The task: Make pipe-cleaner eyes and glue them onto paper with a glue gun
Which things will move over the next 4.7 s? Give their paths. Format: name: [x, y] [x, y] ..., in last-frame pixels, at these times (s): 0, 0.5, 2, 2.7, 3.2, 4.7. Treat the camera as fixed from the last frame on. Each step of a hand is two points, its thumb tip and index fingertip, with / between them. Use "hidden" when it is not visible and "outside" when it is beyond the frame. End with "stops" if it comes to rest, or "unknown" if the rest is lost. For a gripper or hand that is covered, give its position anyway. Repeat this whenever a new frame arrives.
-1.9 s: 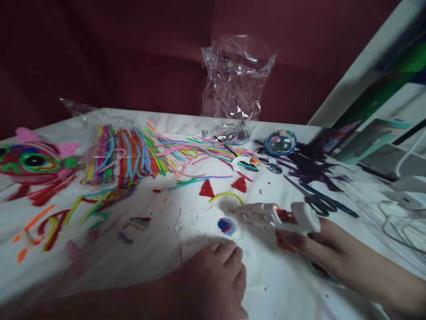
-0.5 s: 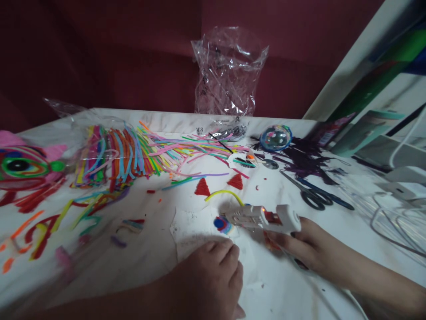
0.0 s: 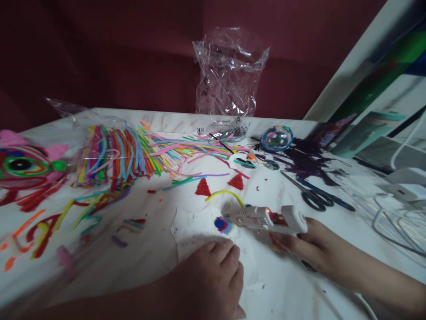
white hot glue gun: [270, 220] [267, 220] [271, 220] [276, 222] hidden [291, 235]
right hand: [270, 235]/[285, 253] [268, 236]/[284, 253] [272, 235]/[286, 253] [279, 237]/[295, 257] unknown

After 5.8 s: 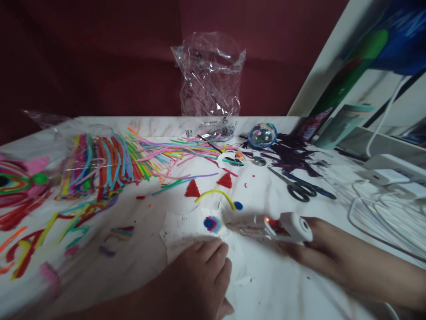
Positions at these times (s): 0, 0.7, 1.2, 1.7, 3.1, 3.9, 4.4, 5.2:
white hot glue gun: [272, 228] [268, 225] [272, 196] [264, 196] [242, 235] [244, 236] [244, 235] [245, 232]
right hand: [281, 240]/[273, 250] [276, 238]/[281, 253] [277, 210]/[272, 207] [267, 211]/[265, 210] [245, 256]/[252, 264] [247, 255]/[259, 267] [247, 252]/[255, 264] [250, 247]/[254, 255]

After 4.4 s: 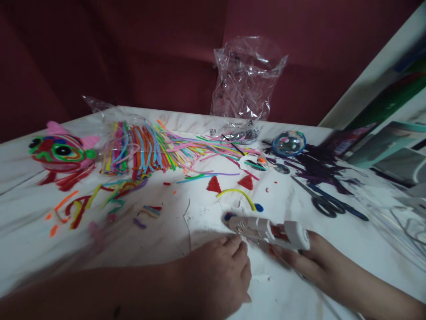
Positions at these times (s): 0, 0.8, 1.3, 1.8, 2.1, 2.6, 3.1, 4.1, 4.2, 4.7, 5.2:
white hot glue gun: [269, 231] [270, 229] [309, 210] [299, 203] [301, 203] [306, 203] stops
curved yellow pipe cleaner: [238, 190] [238, 190] [238, 190] [238, 190] [238, 190] [244, 195] [230, 204] [228, 209] [228, 208] [230, 210] [232, 211]
left hand: [251, 301]/[248, 260] [249, 301]/[247, 261] [252, 302]/[246, 264] [231, 237]/[223, 243] [234, 255]/[226, 260] [232, 262]/[231, 261] [229, 263]/[228, 259] [222, 264]/[226, 245] stops
right hand: [271, 247]/[277, 260] [274, 243]/[275, 253] [313, 221]/[308, 216] [320, 223]/[309, 212] [283, 199]/[273, 201] [234, 193]/[231, 197] [229, 202]/[228, 211] [229, 205]/[227, 213] [230, 205]/[225, 210] [233, 210]/[234, 216] [237, 212]/[238, 221]

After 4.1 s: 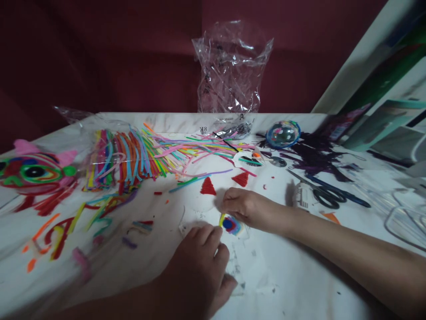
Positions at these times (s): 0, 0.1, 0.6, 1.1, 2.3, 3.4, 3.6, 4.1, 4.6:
curved yellow pipe cleaner: [226, 214] [225, 213] [227, 215] [230, 216] [236, 218] [235, 216] [236, 217] [237, 217] [240, 221]
left hand: [224, 277]/[225, 257] [225, 277]/[226, 256] [227, 276]/[225, 253] [227, 277]/[226, 254] [228, 278]/[225, 254] [225, 266]/[230, 249] [214, 233]/[222, 226] [217, 219]/[225, 211] [226, 229]/[234, 217]
right hand: [226, 211]/[224, 220] [227, 211]/[222, 217] [230, 215]/[232, 221] [235, 216]/[237, 227] [244, 217]/[244, 228] [241, 223]/[243, 233] [241, 222]/[242, 231] [242, 222]/[236, 227] [244, 221]/[239, 227]

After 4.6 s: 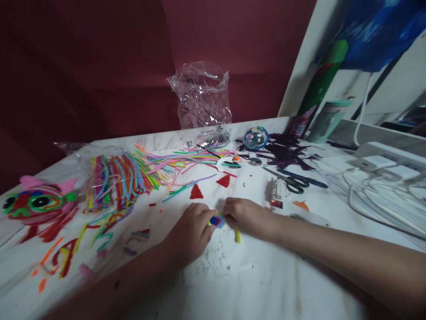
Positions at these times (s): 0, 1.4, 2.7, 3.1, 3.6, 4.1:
left hand: [212, 225]/[218, 214] [220, 232]/[219, 223] [222, 232]/[230, 220] [222, 231]/[227, 225] stops
right hand: [228, 217]/[225, 223] [237, 226]/[234, 230] [236, 231]/[230, 230] [237, 229]/[231, 232] [237, 228]/[231, 233] [236, 224]/[225, 221]

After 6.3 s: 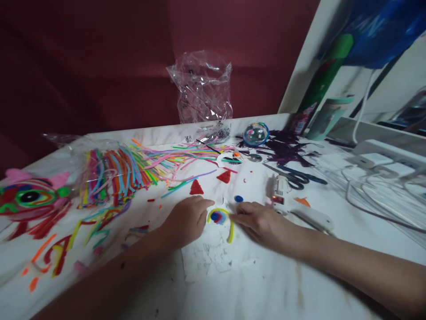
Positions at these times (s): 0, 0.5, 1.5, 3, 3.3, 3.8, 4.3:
left hand: [205, 212]/[215, 211] [207, 210]/[210, 212] [209, 208]/[209, 214] [198, 200]/[205, 200] [199, 195]/[201, 193] [206, 198]/[209, 203] [182, 273]/[181, 280]
right hand: [239, 222]/[231, 224] [240, 222]/[230, 223] [239, 223]/[231, 223] [239, 222]/[231, 224] [248, 217]/[233, 214] [281, 231]/[265, 226] [288, 223]/[281, 231]

